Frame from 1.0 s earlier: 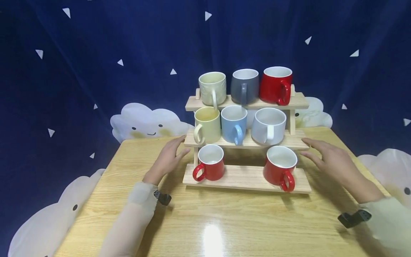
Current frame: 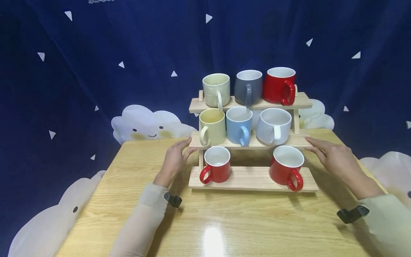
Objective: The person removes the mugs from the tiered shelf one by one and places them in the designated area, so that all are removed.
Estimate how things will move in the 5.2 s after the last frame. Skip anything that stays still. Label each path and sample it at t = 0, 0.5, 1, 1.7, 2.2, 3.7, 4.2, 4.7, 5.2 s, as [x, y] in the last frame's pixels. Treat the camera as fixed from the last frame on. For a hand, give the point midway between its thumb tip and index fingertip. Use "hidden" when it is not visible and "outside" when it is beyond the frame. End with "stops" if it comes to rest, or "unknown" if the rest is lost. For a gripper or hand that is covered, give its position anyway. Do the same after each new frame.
left hand: [195, 143] [200, 143] [201, 143] [202, 118] [219, 100] [211, 97] [210, 99] [206, 97] [196, 96]
right hand: [309, 144] [313, 138] [306, 137] [303, 140] stops

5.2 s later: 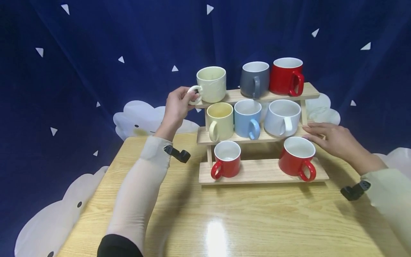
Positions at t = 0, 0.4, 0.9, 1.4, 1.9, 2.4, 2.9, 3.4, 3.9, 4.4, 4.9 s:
cream mug: [211, 84] [195, 84] [174, 94] [165, 107] [167, 122] [176, 134] [184, 139] [188, 141] stops
left hand: [197, 92] [179, 93] [159, 103] [153, 116] [159, 130] [168, 141] [176, 147] [180, 149] [182, 150] [175, 142] [183, 121]

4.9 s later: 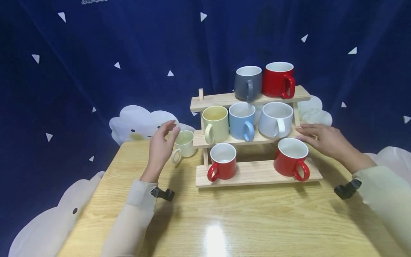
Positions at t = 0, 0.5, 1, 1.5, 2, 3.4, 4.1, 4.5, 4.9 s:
dark gray mug: [248, 84] [248, 84] [248, 84] [248, 84] [250, 83] [246, 84] [244, 85] [243, 85] [240, 78]
left hand: [179, 124] [209, 101] [231, 90] [246, 88] [252, 88] [237, 89] [234, 89] [232, 88] [227, 82]

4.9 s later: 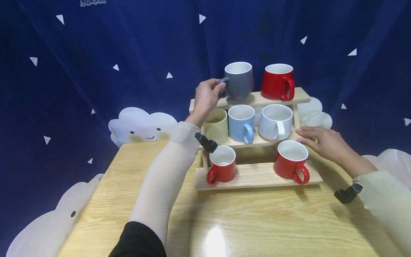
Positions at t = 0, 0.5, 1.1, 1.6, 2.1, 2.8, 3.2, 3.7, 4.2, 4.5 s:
dark gray mug: [239, 80] [222, 77] [200, 82] [187, 89] [174, 96] [160, 109] [155, 116] [154, 125] [153, 133] [152, 136]
left hand: [227, 84] [210, 82] [187, 87] [174, 93] [161, 100] [147, 115] [142, 123] [142, 132] [143, 140] [143, 144]

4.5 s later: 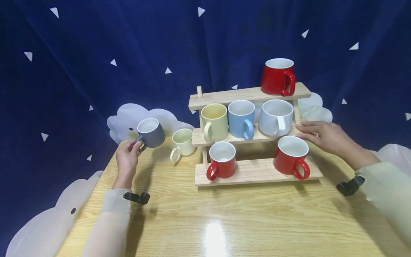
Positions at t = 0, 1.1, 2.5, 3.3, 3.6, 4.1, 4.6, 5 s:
dark gray mug: [151, 133] [158, 146] [162, 147] stops
left hand: [142, 140] [153, 153] [158, 155] [152, 153] [149, 148] [155, 136] [167, 125] [184, 115]

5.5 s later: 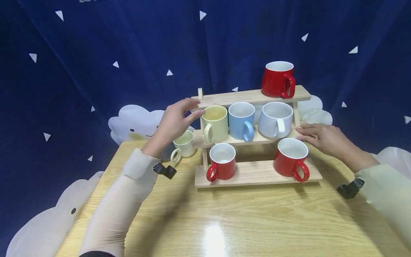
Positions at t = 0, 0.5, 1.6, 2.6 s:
left hand: [204, 107] [224, 97] [271, 87] [290, 82]

